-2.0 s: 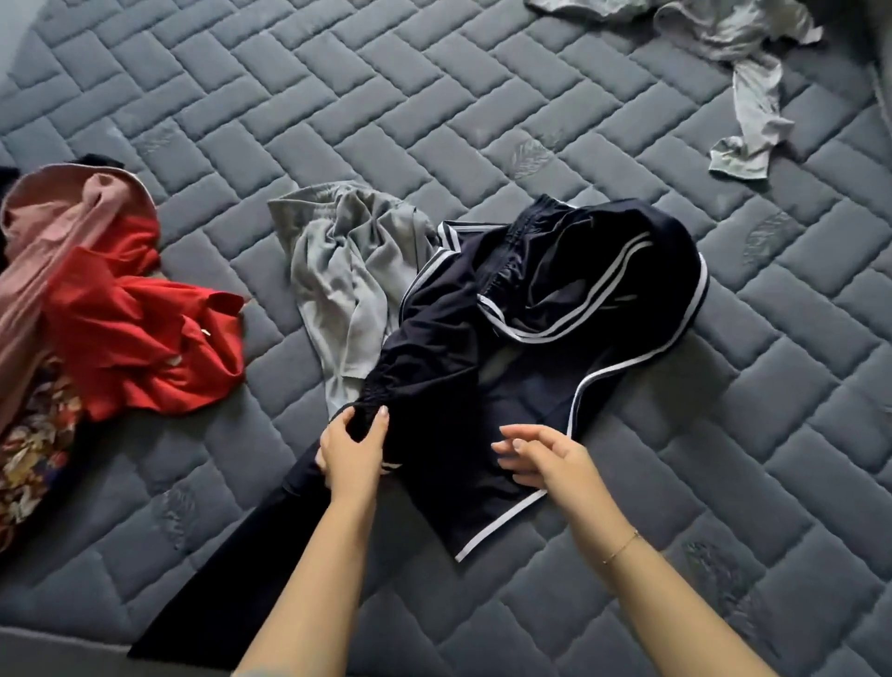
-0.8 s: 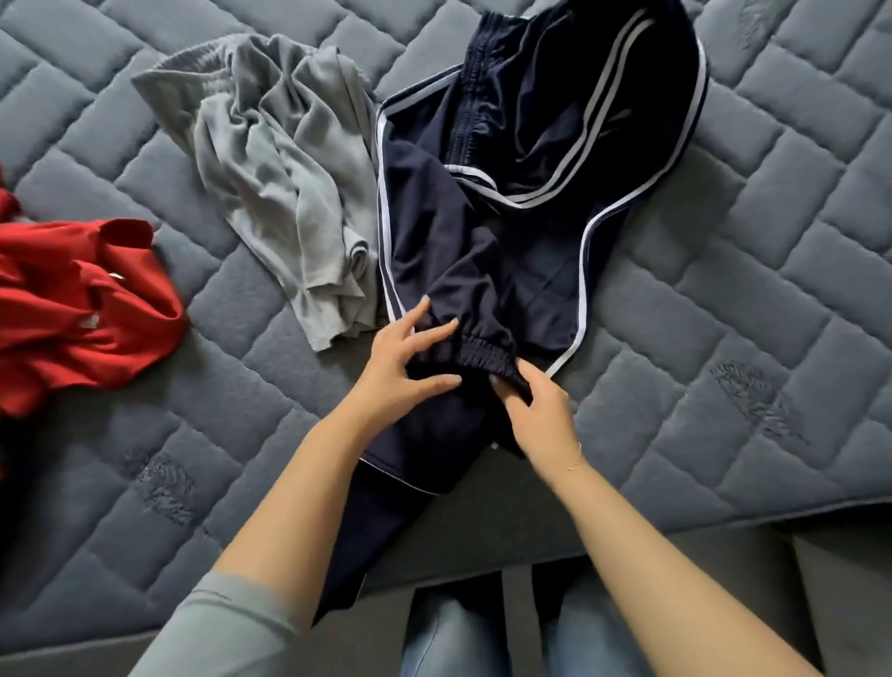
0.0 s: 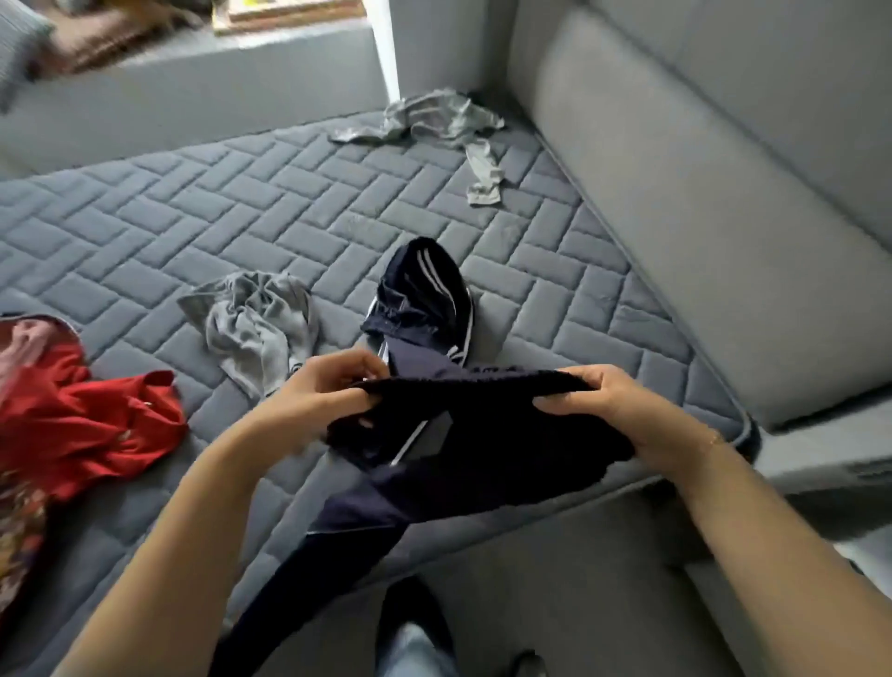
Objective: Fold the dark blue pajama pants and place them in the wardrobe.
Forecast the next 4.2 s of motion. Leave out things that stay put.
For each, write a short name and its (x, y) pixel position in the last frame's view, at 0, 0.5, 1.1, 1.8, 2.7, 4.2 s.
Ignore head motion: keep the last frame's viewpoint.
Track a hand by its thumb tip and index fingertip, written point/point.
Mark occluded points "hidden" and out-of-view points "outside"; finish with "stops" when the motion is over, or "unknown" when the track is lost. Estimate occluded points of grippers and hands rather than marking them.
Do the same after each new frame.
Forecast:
dark navy pajama pants with white stripes: (467, 447) hidden hidden outside (487, 325) (412, 404)
left hand: (376, 407)/(385, 392) outside unknown

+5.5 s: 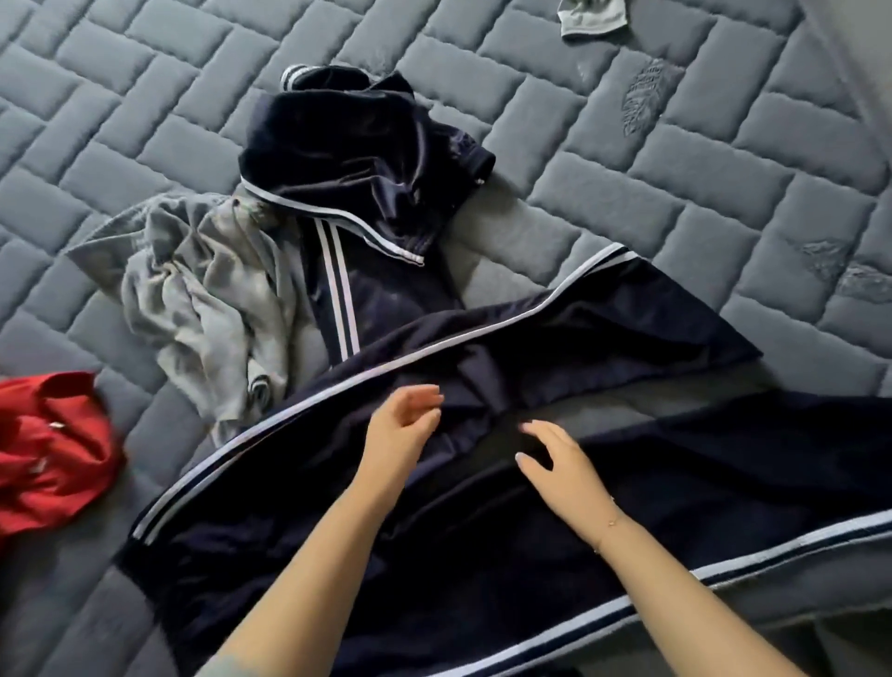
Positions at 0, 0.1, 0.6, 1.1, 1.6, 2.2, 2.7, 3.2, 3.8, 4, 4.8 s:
dark navy pajama pants with white stripes: (481, 482) (481, 482) (481, 482) (572, 506) (733, 504) (594, 493) (538, 503) (500, 502) (456, 517) (492, 533) (569, 524)
left hand: (436, 410)/(439, 388) (446, 483)/(438, 449) (535, 563)/(533, 515) (777, 443)/(743, 400) outside (729, 365)/(729, 343) (528, 320)/(514, 312) (609, 445)/(597, 426) (500, 413)/(496, 426) (535, 447)/(524, 448) (642, 565)/(645, 549)
right hand: (518, 451)/(515, 421) (519, 482)/(515, 451) (645, 562)/(649, 528) outside outside (839, 409)/(827, 386) (702, 320)/(707, 303) (662, 339)/(672, 331) (701, 334)/(693, 326) (787, 385)/(800, 378) outside

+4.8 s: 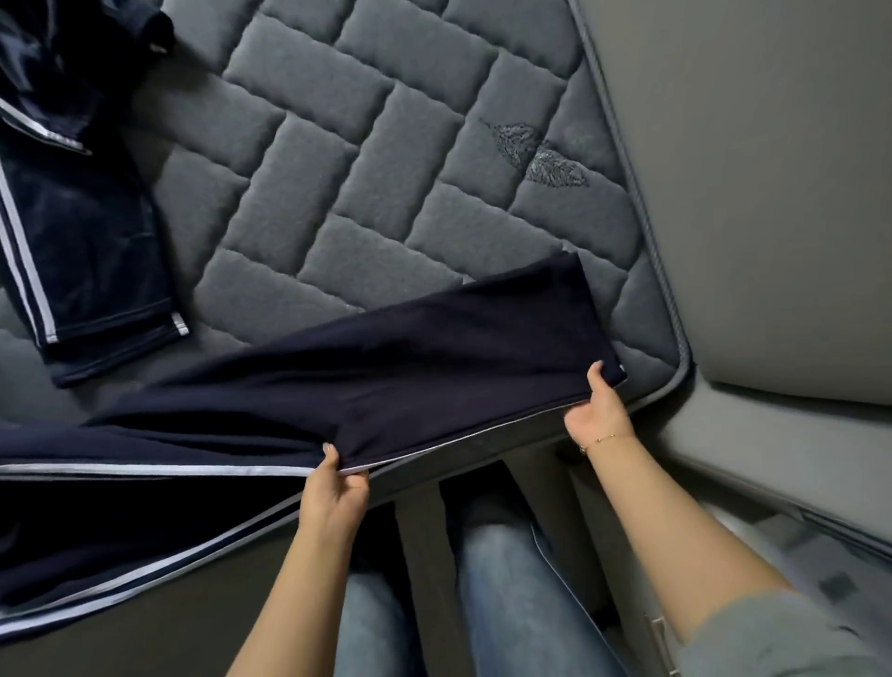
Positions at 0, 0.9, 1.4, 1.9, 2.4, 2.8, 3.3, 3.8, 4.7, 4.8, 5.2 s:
dark navy pajama pants with white stripes: (286, 412) (277, 426) (277, 426) (257, 434) (228, 452) (181, 473) (185, 471) (216, 462) (238, 466) (238, 466) (252, 460)
left hand: (335, 436)/(349, 424) (215, 505)/(222, 492) outside outside outside outside outside outside/(36, 621) (139, 548)/(135, 544) (118, 479)/(111, 457) (161, 487)/(167, 466)
right hand: (589, 354)/(571, 358) (339, 476)/(330, 471) (73, 474)/(99, 479) (59, 499)/(53, 502) (106, 581)/(91, 586) (82, 588)/(73, 588) (133, 557)/(122, 564) (238, 527)/(226, 526) (297, 516)/(303, 510) (260, 498)/(266, 466) (262, 482)/(275, 402)

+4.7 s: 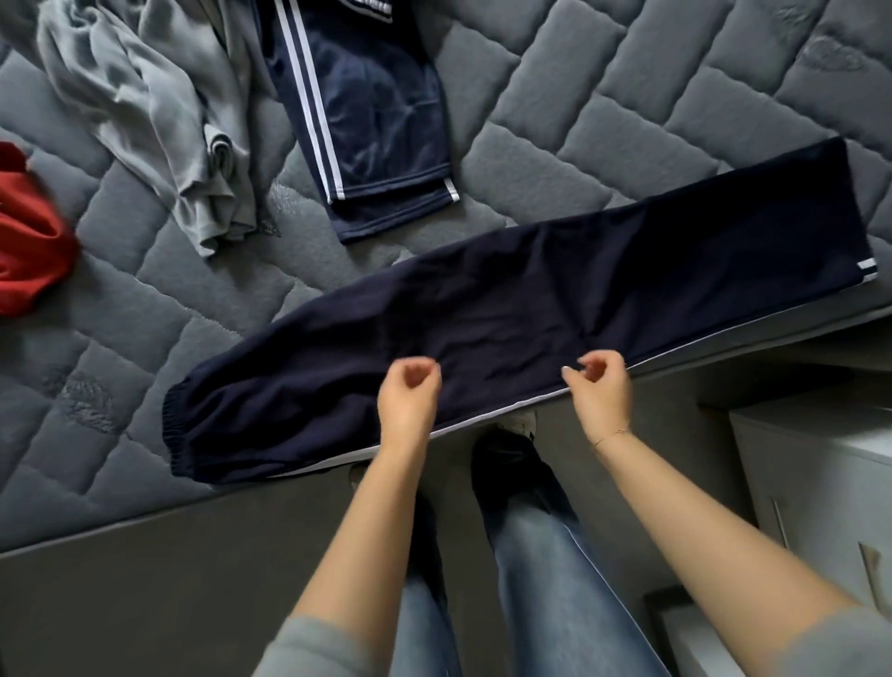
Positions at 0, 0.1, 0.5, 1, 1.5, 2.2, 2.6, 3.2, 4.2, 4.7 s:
dark navy pajama pants with white stripes: (530, 314) (530, 314) (514, 322) (515, 315) (514, 308) (506, 331) (516, 321) (535, 315) (404, 364) (364, 368)
left hand: (438, 378)/(436, 373) (427, 310)/(416, 292) (447, 330)/(445, 316) (403, 238)/(371, 254) (364, 227)/(339, 224) (430, 359)/(423, 336) (516, 288)/(491, 253) (569, 277)/(537, 242) (480, 341)/(414, 320) (250, 363)/(281, 366)
right hand: (569, 371)/(580, 363) (541, 347)/(547, 318) (512, 348)/(532, 271) (509, 345)/(549, 258) (507, 343)/(550, 255) (509, 312)/(499, 269) (687, 279)/(686, 255) (817, 228)/(866, 216) (496, 359)/(485, 329) (458, 331)/(462, 270)

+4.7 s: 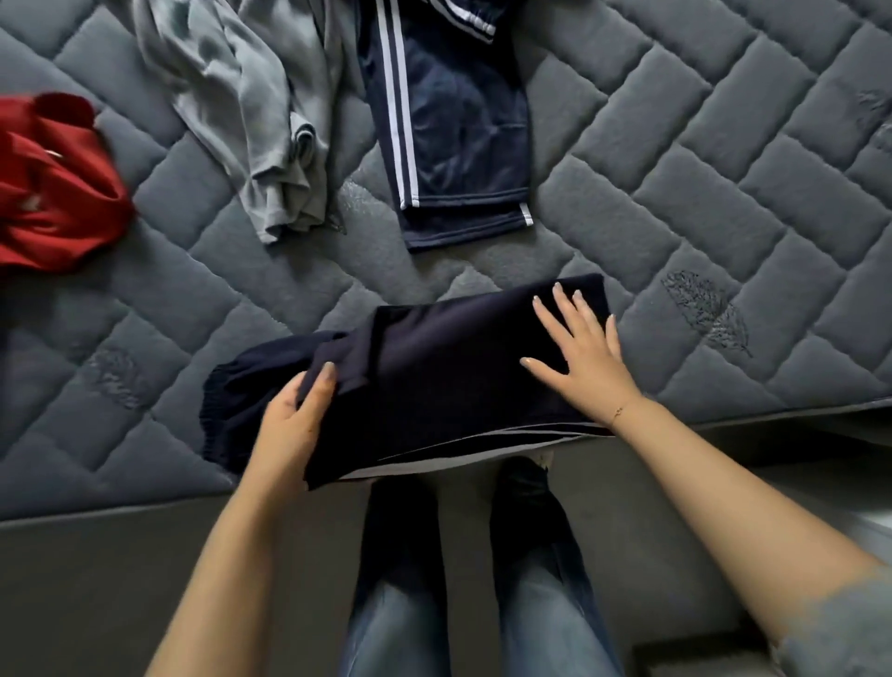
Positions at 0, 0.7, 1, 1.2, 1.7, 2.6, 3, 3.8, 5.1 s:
dark navy pajama pants with white stripes: (425, 384) (376, 391) (377, 392) (379, 389) (387, 389) (245, 419) (260, 411) (266, 404) hidden
left hand: (319, 365)/(342, 370) (237, 409)/(213, 397) (348, 384)/(303, 343) (456, 385)/(430, 335) (376, 380)/(387, 366) (173, 459)/(169, 453) (213, 478)/(215, 505) (261, 472)/(302, 474) unknown
right hand: (520, 359)/(532, 298) (459, 419)/(450, 339) (539, 363)/(557, 336) (543, 365)/(557, 347) (504, 385)/(493, 367) (268, 381)/(246, 350) (320, 342)/(319, 320) (279, 349)/(287, 321) unknown

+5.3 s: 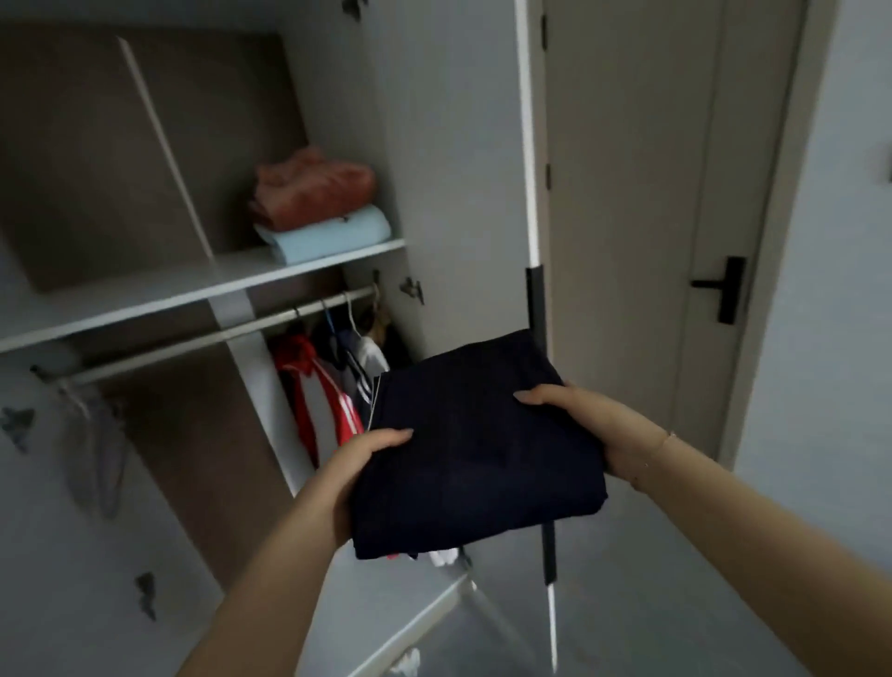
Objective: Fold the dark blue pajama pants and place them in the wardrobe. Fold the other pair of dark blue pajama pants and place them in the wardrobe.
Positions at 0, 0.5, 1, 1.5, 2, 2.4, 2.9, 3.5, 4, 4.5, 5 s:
dark navy pajama pants with white stripes: (474, 447) (326, 296) (262, 143) (282, 123) (298, 166) (297, 179) (290, 164) (290, 164) hidden hidden hidden
left hand: (428, 444)/(434, 451) (271, 289)/(279, 295) (218, 135)/(229, 141) (250, 121)/(257, 123) (276, 165)/(281, 160) (266, 169)/(277, 172) (237, 181)/(237, 166) (380, 283)/(407, 268) outside unknown
right hand: (517, 399)/(516, 390) (369, 259)/(362, 262) (293, 118)/(291, 116) (293, 97)/(300, 87) (291, 150)/(288, 142) (286, 168)/(289, 160) (284, 149)/(274, 145) (457, 280)/(451, 263) outside unknown

